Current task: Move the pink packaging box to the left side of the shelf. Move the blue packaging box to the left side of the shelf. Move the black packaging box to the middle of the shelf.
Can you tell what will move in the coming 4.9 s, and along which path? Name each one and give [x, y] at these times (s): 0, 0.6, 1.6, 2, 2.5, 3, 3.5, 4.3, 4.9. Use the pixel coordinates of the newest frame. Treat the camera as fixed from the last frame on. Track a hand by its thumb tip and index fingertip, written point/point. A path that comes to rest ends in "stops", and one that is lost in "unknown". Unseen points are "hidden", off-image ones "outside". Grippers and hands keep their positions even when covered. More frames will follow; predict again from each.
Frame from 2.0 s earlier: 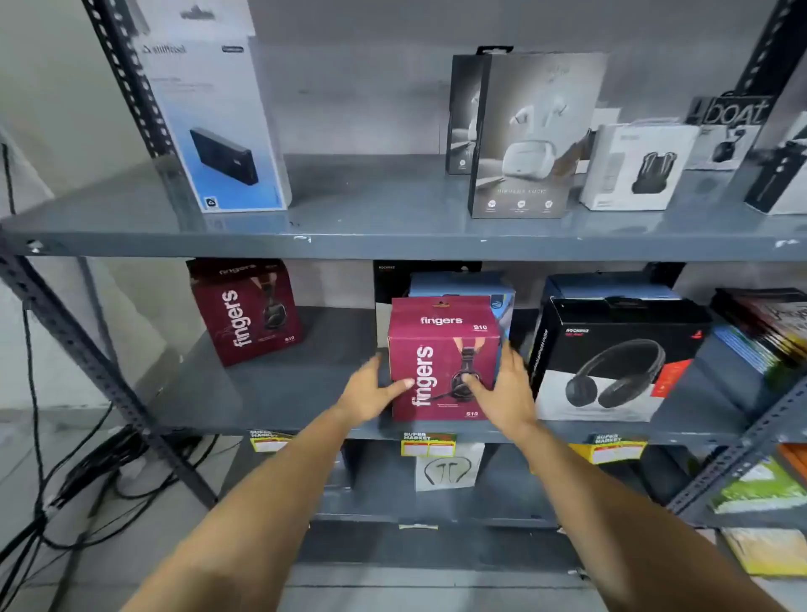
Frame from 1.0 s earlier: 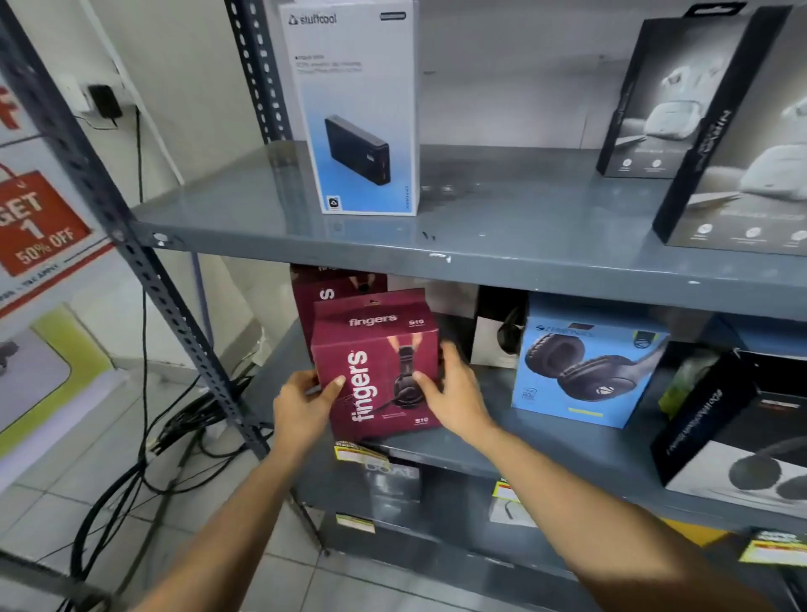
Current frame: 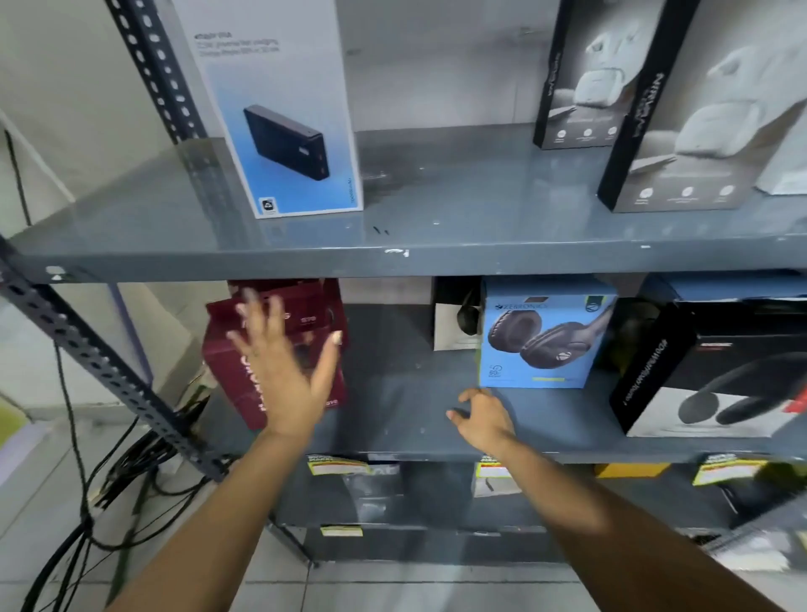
blue headphone box: [542, 333] [544, 335] [428, 356] [365, 363] [357, 361] stops
black Rockerz headphone box: [719, 372] [719, 372] [719, 372] [719, 372] [719, 372] [719, 372] [717, 373] [598, 353] [571, 330]
left hand: [332, 332]/[271, 296] [514, 318]/[503, 318] [378, 359]/[368, 343] [356, 453]/[341, 395] [416, 410]/[422, 397] [689, 402]/[626, 338] [666, 370]/[633, 333] [498, 359]/[473, 327] [473, 343]/[452, 312]
right hand: [449, 413]/[460, 400] [559, 358]/[602, 338] [463, 340]/[478, 338] [394, 378]/[408, 327] [460, 385]/[464, 358] [736, 395]/[760, 443] [754, 382]/[782, 396] [596, 351]/[636, 373] [560, 339]/[580, 345]

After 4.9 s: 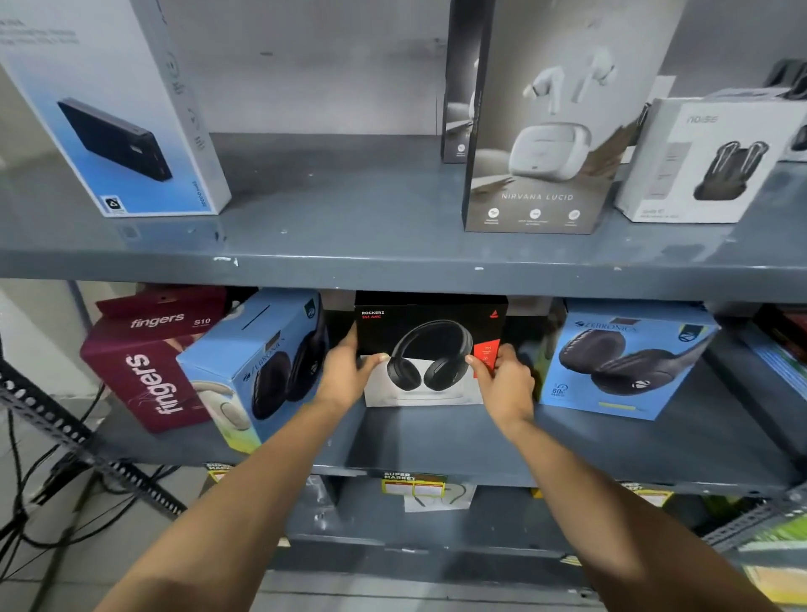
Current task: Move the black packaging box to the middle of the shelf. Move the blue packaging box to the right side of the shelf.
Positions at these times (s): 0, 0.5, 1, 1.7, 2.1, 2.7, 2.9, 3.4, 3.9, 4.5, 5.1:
blue headphone box: [258, 366] [258, 366] [266, 370] [271, 403] [404, 425] [617, 391] [624, 397] [621, 393] [639, 398] [658, 406] [662, 407]
left hand: [383, 356]/[367, 323] [337, 371]/[339, 357] [267, 378]/[190, 342] [176, 378]/[121, 327] [360, 442]/[325, 357] [599, 404]/[568, 330] [616, 412]/[564, 331] [602, 437]/[570, 368] [629, 444]/[582, 367] [624, 448]/[583, 373] [618, 453]/[577, 372]
right hand: [471, 356]/[493, 364] [452, 425]/[479, 413] [400, 436]/[417, 425] [332, 450]/[349, 427] [439, 505]/[454, 479] [651, 452]/[660, 435] [642, 460]/[655, 440] [649, 462]/[641, 408] [666, 458]/[654, 416] [678, 467]/[664, 423] [668, 469]/[671, 438]

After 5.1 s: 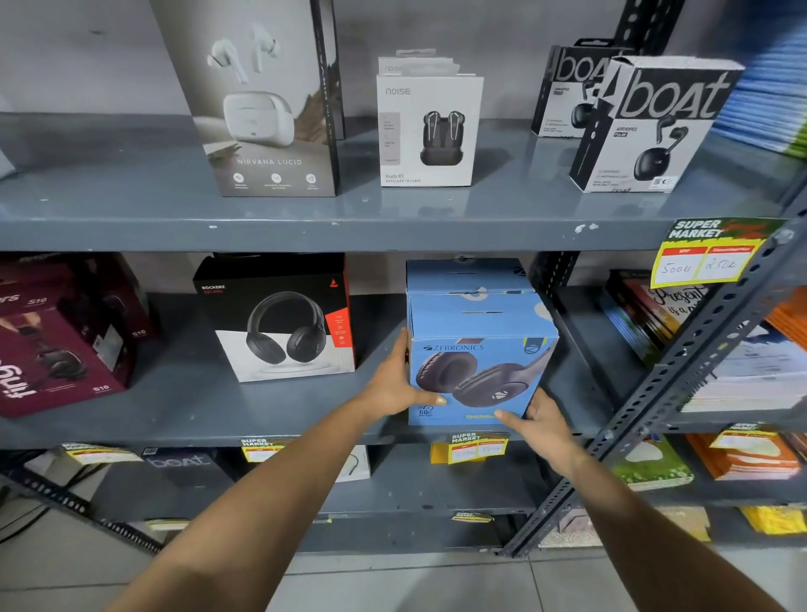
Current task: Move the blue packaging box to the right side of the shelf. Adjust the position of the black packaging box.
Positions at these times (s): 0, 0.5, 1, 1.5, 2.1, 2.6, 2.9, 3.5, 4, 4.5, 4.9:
black Rockerz headphone box: [277, 321] [277, 321] [277, 321] [294, 318] [288, 307] [290, 322] [292, 350] [294, 361] [301, 362] [305, 361] [308, 358]
second black Rockerz headphone box: hidden hidden hidden [283, 251] [284, 236] [290, 254] [292, 272] [292, 280] [297, 280] stops
left hand: [442, 404]/[419, 336] [360, 420]/[344, 354] [220, 362]/[169, 316] [251, 359]/[238, 307] [255, 349]/[245, 303] [252, 363]/[243, 325] [244, 392]/[240, 352] [239, 405]/[236, 360] [246, 406]/[237, 359] [244, 405]/[236, 356] [248, 399]/[237, 350]
right hand: [495, 418]/[504, 391] [448, 428]/[500, 424] [306, 387]/[354, 363] [310, 374]/[339, 339] [313, 356]/[341, 314] [317, 367]/[350, 330] [320, 397]/[356, 355] [311, 408]/[353, 365] [320, 405]/[358, 365] stops

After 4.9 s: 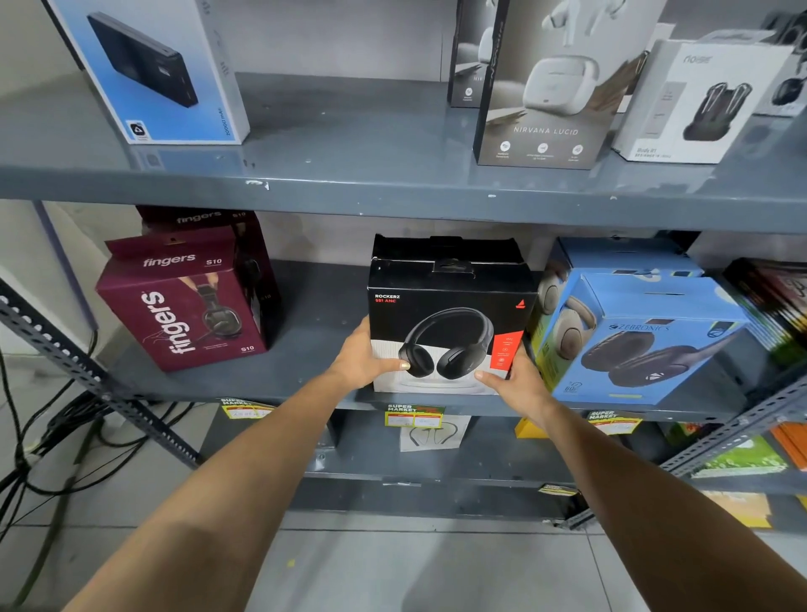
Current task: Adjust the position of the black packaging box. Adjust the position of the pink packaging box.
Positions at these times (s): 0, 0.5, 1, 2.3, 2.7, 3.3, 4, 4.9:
pink Fingers headphone box: [183, 303] [183, 303] [183, 303] [211, 289] [249, 315] [268, 327] [266, 325] [261, 327]
second pink Fingers headphone box: [224, 233] [224, 233] [224, 233] [205, 222] [261, 240] [283, 246] stops
left hand: [407, 366]/[385, 318] [394, 391]/[371, 327] [183, 369]/[136, 352] [202, 332]/[198, 297] [228, 365]/[230, 325] [243, 379]/[249, 339] [240, 377]/[250, 341] [242, 383]/[246, 342]
right hand: [474, 376]/[496, 343] [464, 399]/[512, 371] [276, 405]/[320, 369] [245, 326]/[257, 286] [274, 361]/[303, 312] [284, 374]/[325, 324] [288, 373]/[327, 319] [275, 376]/[325, 322]

